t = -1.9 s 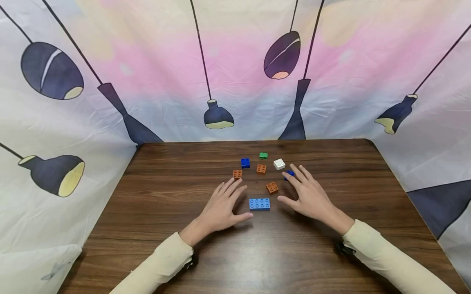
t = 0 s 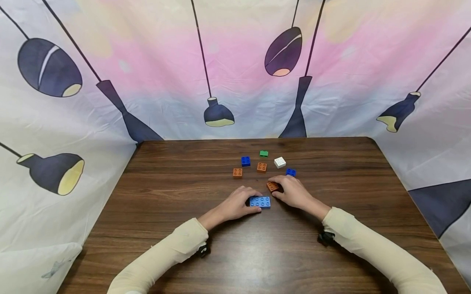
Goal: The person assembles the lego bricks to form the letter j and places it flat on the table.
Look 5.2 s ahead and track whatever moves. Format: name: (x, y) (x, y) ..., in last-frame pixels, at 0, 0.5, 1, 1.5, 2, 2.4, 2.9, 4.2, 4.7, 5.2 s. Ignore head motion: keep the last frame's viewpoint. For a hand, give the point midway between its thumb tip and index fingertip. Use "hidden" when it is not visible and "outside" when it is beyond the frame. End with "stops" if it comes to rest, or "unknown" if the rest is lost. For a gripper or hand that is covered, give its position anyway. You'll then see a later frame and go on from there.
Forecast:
long light blue lego brick: (260, 202) (259, 199) (259, 192) stops
left hand: (257, 204) (256, 201) (255, 194) (254, 191) (254, 191) (254, 191) (254, 191) (253, 191) (246, 179) (236, 173)

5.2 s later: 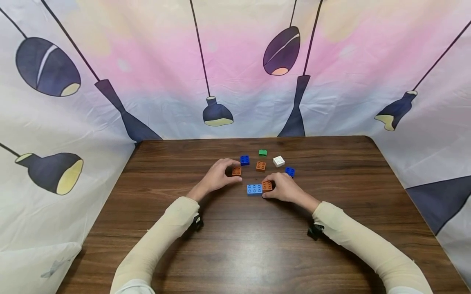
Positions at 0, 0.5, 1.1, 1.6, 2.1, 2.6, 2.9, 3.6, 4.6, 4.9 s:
orange square lego brick: (236, 171) (237, 172) (236, 172) (235, 173) (241, 178) (245, 184) stops
left hand: (235, 172) (234, 173) (234, 173) (233, 174) (239, 180) (244, 186) (245, 188) stops

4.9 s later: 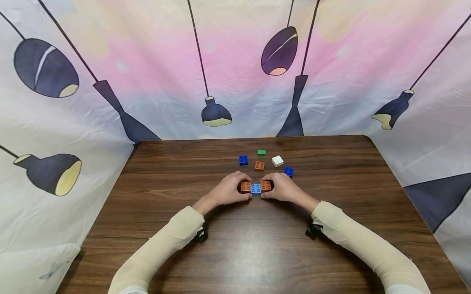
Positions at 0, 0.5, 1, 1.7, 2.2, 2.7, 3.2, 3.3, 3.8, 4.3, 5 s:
dark blue square lego brick: (288, 171) (288, 171) (288, 171) (288, 171) (288, 171) (288, 171) (283, 172) (281, 172) (273, 174) (269, 179) (266, 182)
left hand: (246, 189) (256, 188) stops
right hand: (255, 190) (267, 183) (279, 172) (281, 171) (281, 172) (281, 171) (276, 172) (274, 172) (266, 175) (261, 180) (258, 183)

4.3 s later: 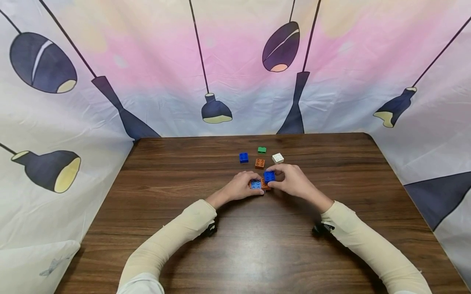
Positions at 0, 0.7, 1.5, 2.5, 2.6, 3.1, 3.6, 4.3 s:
right hand: (261, 178) (259, 180) (258, 181) (258, 182) (259, 183) (258, 181) (266, 169) (272, 158)

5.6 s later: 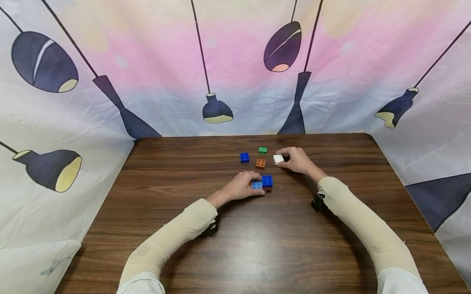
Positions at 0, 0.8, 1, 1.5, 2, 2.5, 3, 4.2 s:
white square lego brick: (278, 159) (278, 159) (277, 160) (274, 162) (270, 169) (268, 175) stops
right hand: (271, 158) (271, 160) (269, 160) (266, 163) (262, 171) (260, 177) stops

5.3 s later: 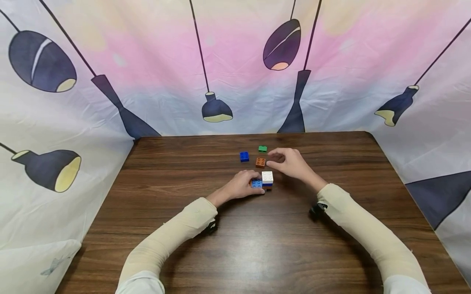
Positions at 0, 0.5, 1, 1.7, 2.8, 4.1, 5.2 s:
orange square lego brick: (261, 163) (261, 163) (260, 162) (261, 162) (267, 159) (268, 170) (268, 173)
right hand: (262, 159) (258, 161) (254, 162) (255, 162) (260, 159) (261, 171) (261, 174)

